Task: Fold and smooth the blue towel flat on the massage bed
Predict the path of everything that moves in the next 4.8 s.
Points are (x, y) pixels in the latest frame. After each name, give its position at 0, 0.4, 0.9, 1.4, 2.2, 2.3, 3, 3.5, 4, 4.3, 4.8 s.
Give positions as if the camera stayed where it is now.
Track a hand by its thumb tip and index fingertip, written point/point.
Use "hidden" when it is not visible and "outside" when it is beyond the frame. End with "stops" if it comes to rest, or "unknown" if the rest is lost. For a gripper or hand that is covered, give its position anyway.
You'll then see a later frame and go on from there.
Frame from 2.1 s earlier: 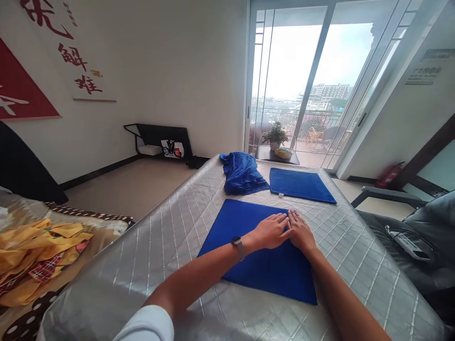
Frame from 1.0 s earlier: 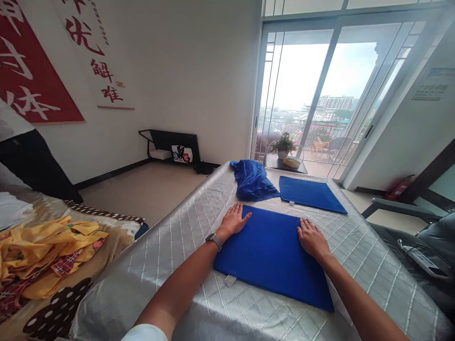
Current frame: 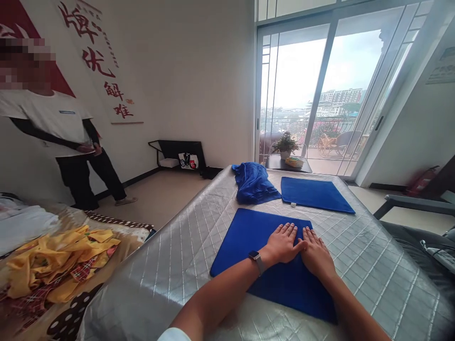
left hand: (305, 242)/(299, 228) (253, 223)/(247, 213) (252, 223)/(245, 213) (259, 221)/(247, 211) (275, 221)/(268, 213) (264, 219)/(257, 211) (254, 217)/(247, 208) (307, 244)/(300, 228) (262, 237)/(256, 223) (248, 239)/(243, 224) (252, 239)/(244, 222)
right hand: (301, 242)/(303, 230) (300, 240)/(304, 229) (300, 229)/(304, 221) (297, 227)/(302, 219) (299, 227)/(302, 219) (299, 228)/(302, 219) (298, 241)/(303, 229) (301, 244)/(301, 231) (299, 241)/(302, 230) (299, 242)/(299, 229) (303, 283)/(307, 262)

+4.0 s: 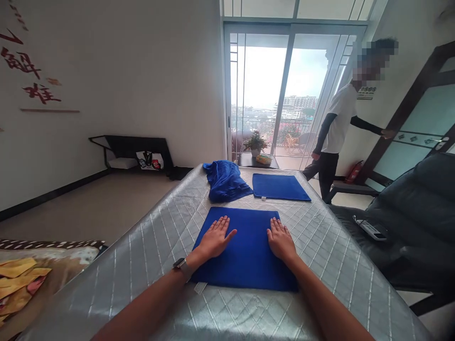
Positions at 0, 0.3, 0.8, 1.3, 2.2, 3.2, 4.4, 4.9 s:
left hand: (235, 232)/(230, 220) (223, 236)/(216, 222) (226, 236)/(218, 220) (280, 277)/(278, 248) (237, 271)/(232, 246) (215, 277)/(214, 249) (260, 260)/(261, 239) (220, 265)/(219, 241)
right hand: (269, 230)/(272, 220) (268, 231)/(269, 219) (272, 266)/(276, 247) (273, 268)/(273, 250) (272, 266)/(270, 258) (271, 279)/(275, 258) (268, 252)/(273, 237) (268, 253)/(273, 237)

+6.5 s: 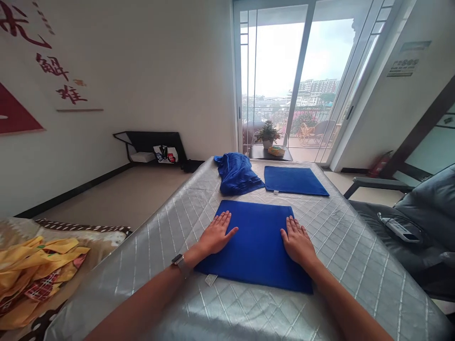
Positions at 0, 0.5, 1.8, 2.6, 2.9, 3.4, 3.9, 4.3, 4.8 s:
left hand: (238, 229)/(233, 215) (234, 229)/(228, 215) (246, 208)/(240, 201) (238, 207)/(230, 200) (237, 207)/(229, 199) (296, 224)/(291, 214) (245, 220)/(239, 209) (234, 221)/(227, 210) (256, 230)/(251, 216)
right hand: (282, 231)/(287, 219) (279, 216)/(283, 207) (280, 216)/(284, 207) (280, 217)/(284, 207) (279, 222)/(285, 212) (281, 228)/(282, 213) (280, 222)/(284, 212) (282, 225)/(284, 213) (281, 235)/(285, 222)

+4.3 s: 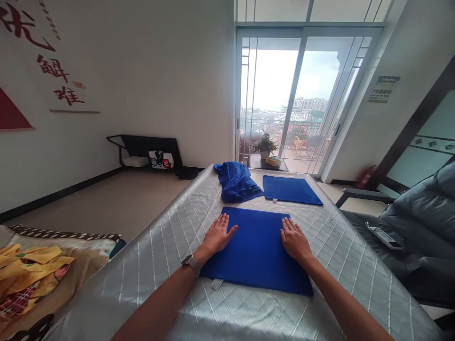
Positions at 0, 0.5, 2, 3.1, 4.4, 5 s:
left hand: (237, 227)/(228, 216) (259, 236)/(253, 222) (282, 267)/(278, 244) (240, 266)/(239, 246) (231, 276)/(231, 251) (299, 259)/(295, 238)
right hand: (283, 231)/(283, 220) (282, 241)/(285, 228) (283, 271)/(286, 252) (285, 284)/(288, 263) (279, 255)/(282, 240) (285, 252)/(284, 236)

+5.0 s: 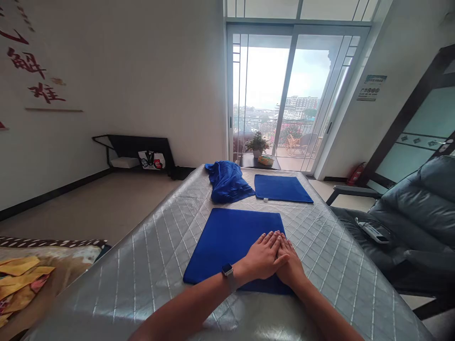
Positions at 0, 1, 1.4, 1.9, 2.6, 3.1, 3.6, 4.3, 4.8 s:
left hand: (287, 259)/(283, 238) (220, 254)/(216, 234) (248, 237)/(236, 222) (266, 232)/(259, 220) (230, 226)/(222, 216) (217, 221)/(208, 213) (279, 222)/(275, 214) (225, 215)/(217, 207) (226, 215)/(218, 207)
right hand: (274, 252)/(273, 236) (269, 230)/(274, 220) (270, 230)/(275, 221) (271, 231)/(275, 221) (269, 222)/(274, 214) (268, 222)/(272, 213) (271, 224)/(271, 214) (269, 221)/(272, 213) (268, 229)/(272, 219)

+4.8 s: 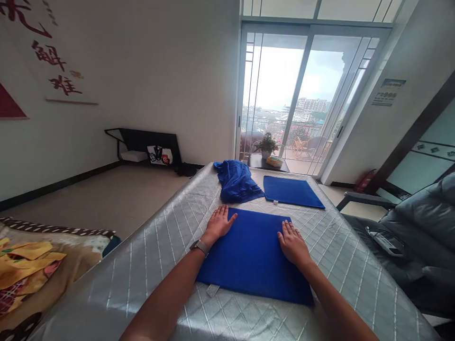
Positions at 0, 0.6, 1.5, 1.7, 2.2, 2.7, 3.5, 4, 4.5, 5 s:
left hand: (236, 215)/(228, 207) (296, 239)/(289, 225) (233, 232)/(226, 220) (233, 232)/(225, 219) (291, 260)/(287, 240) (239, 255)/(234, 235) (296, 307)/(294, 266) (229, 280)/(228, 251) (221, 278)/(221, 252) (247, 275)/(244, 247)
right hand: (279, 233)/(283, 223) (281, 239)/(281, 225) (281, 235)/(284, 223) (281, 246)/(284, 232) (285, 255)/(284, 240) (283, 253)/(286, 239) (284, 291)/(289, 268) (284, 292)/(289, 268) (287, 274)/(288, 253) (280, 253)/(285, 239)

